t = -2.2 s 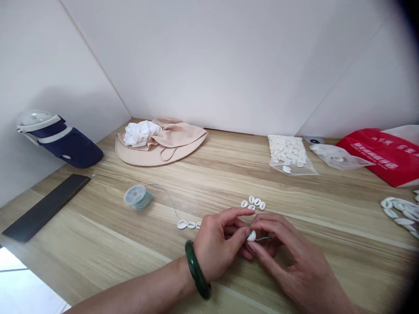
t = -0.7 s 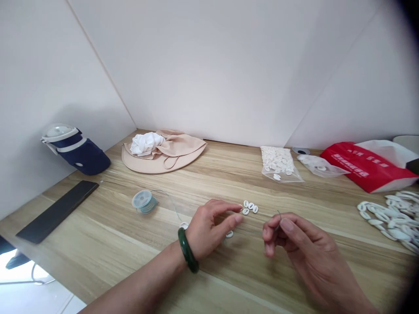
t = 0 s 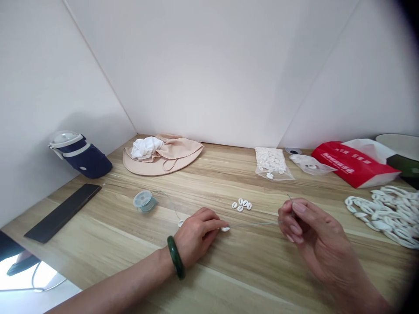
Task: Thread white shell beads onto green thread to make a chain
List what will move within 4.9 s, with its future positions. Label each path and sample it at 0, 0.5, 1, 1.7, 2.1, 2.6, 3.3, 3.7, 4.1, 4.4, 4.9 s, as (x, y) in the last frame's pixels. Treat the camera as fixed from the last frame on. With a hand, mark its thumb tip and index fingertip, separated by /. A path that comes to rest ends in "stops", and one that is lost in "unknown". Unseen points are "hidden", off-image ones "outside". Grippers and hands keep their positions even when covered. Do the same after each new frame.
green thread strung with white shells: (181, 223) (197, 225) (177, 223) (185, 220) (188, 219) (181, 220) (187, 219) stops
white cowrie shell bead: (234, 205) (234, 205) (234, 205) (234, 205) (234, 205) (234, 204) (236, 213) (239, 216) (241, 218) (241, 219) (241, 215)
left hand: (219, 228)/(232, 225) (204, 227)/(213, 217) (228, 240)/(229, 222) (232, 227)/(237, 211) (243, 224)/(245, 229) (233, 206)/(237, 202) (239, 213)/(245, 209) (244, 212)/(245, 219) (247, 219)/(249, 209) (246, 219)/(245, 204) (242, 212)/(244, 209)
right hand: (295, 203)/(286, 210) (291, 202)/(284, 209) (279, 210)/(272, 217) (257, 217)/(253, 228) (244, 232)/(245, 242) (247, 222)/(248, 229) (251, 217)/(251, 221) (245, 222)/(245, 225) (252, 219)/(252, 221) (250, 222)/(248, 223) (254, 220)/(252, 221)

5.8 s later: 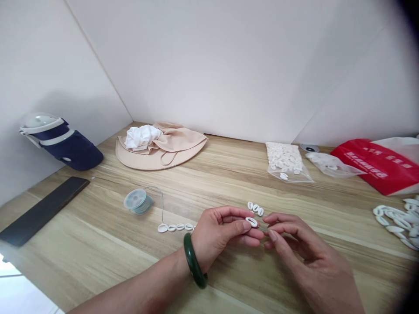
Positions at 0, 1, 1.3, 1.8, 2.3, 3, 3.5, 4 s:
white cowrie shell bead: (251, 222) (254, 227) (254, 228) (256, 229) (253, 231) (251, 232) (256, 228) (253, 231)
left hand: (255, 223)/(257, 217) (258, 230)/(260, 223) (258, 229)/(260, 222) (257, 227)/(263, 223) (261, 233)/(264, 222) (259, 233)/(261, 217) (262, 230)/(261, 231) (259, 228)/(256, 234)
right hand: (271, 236)/(272, 239) (269, 234)/(267, 236) (267, 235)/(265, 235) (267, 236)/(262, 236) (266, 240)/(260, 237) (262, 241)/(257, 236) (266, 237)/(263, 235) (265, 242)/(259, 241)

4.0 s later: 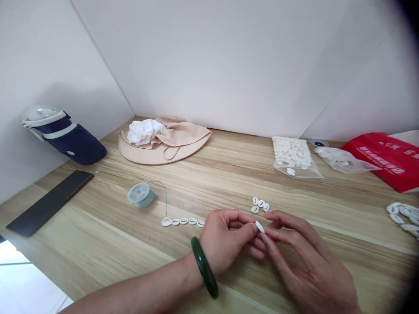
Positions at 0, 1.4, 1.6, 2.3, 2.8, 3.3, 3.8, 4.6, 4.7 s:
left hand: (266, 223)/(263, 229) (265, 224)/(261, 220) (265, 225)/(261, 213) (253, 223)/(262, 210) (266, 227)/(263, 217) (265, 227)/(265, 217) (260, 228)/(264, 219) (263, 224)/(259, 218) (261, 226)/(261, 218)
right hand: (272, 238)/(266, 236) (265, 236)/(261, 232) (265, 241)/(260, 234) (266, 230)/(266, 233) (264, 235)/(263, 232) (265, 242)/(261, 231) stops

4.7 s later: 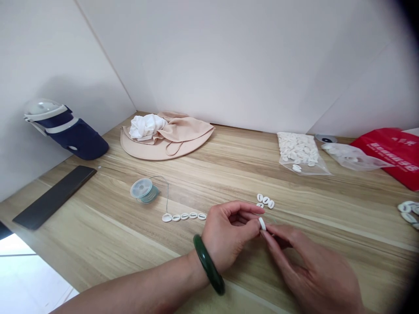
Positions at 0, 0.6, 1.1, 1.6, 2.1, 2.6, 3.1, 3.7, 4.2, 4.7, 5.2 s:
white cowrie shell bead: (262, 224) (265, 221) (265, 223) (275, 231) (274, 228) (270, 223) (268, 219) (268, 221) (269, 223) (267, 222) (260, 223)
left hand: (267, 223)/(267, 215) (263, 214)/(260, 202) (266, 213)/(260, 206) (277, 223)/(266, 207) (285, 231)/(284, 226) (279, 226)/(275, 219) (277, 225)/(269, 216) (277, 229)/(269, 219) (278, 231)/(271, 221) (278, 226)/(271, 221) (270, 220)/(272, 221)
right hand: (269, 238)/(266, 232) (269, 228)/(267, 226) (274, 231)/(269, 222) (278, 227)/(274, 228) (283, 227)/(279, 230) (290, 224)/(285, 229) (283, 229)/(280, 230) (280, 229)/(275, 229) (281, 231)/(277, 234) (286, 225)/(282, 226) (277, 228)/(275, 229)

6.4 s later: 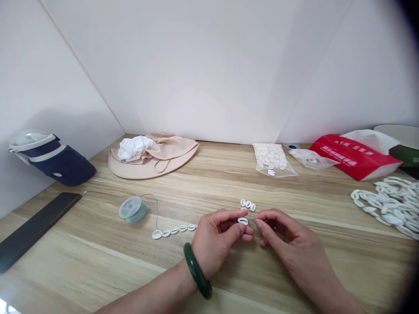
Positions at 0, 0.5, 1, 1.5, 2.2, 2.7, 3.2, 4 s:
green thread strung with white shells: (183, 229) (183, 228) (183, 229) (183, 228) (183, 229) (174, 231) (184, 229) (184, 229)
white cowrie shell bead: (243, 222) (245, 223) (245, 224) (246, 225) (247, 229) (247, 233) (240, 222) hidden
left hand: (253, 225)/(250, 212) (254, 227)/(247, 206) (253, 228)/(246, 206) (254, 230)/(248, 210) (244, 222)/(245, 205) (220, 196)/(220, 182) (236, 214)/(245, 199) (251, 241)/(266, 228)
right hand: (258, 223)/(257, 224) (260, 228)/(253, 228) (259, 227)/(253, 226) (257, 229)/(252, 231) (251, 231)/(247, 224) (250, 236)/(249, 236) (259, 227)/(250, 214) (297, 203)/(288, 207)

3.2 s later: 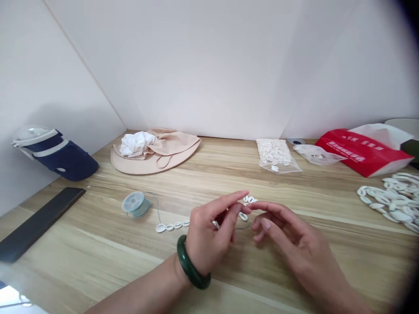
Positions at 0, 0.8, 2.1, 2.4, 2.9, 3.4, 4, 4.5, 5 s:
white cowrie shell bead: (246, 206) (246, 206) (246, 206) (246, 207) (246, 207) (236, 207) (244, 208) stops
left hand: (239, 209)/(248, 193) (254, 235)/(269, 223) (246, 211)/(242, 221) (248, 211)/(247, 207) (248, 210)/(250, 207) (250, 207)/(250, 211) (253, 212)/(256, 201) (252, 210)/(252, 207) (254, 214)/(253, 209)
right hand: (262, 222)/(252, 209) (301, 198)/(292, 202) (258, 219)/(257, 224) (268, 208)/(268, 212) (267, 210)/(265, 215) (259, 218)/(258, 224) (269, 212)/(267, 214) (269, 215)/(267, 218) (268, 216)/(266, 218)

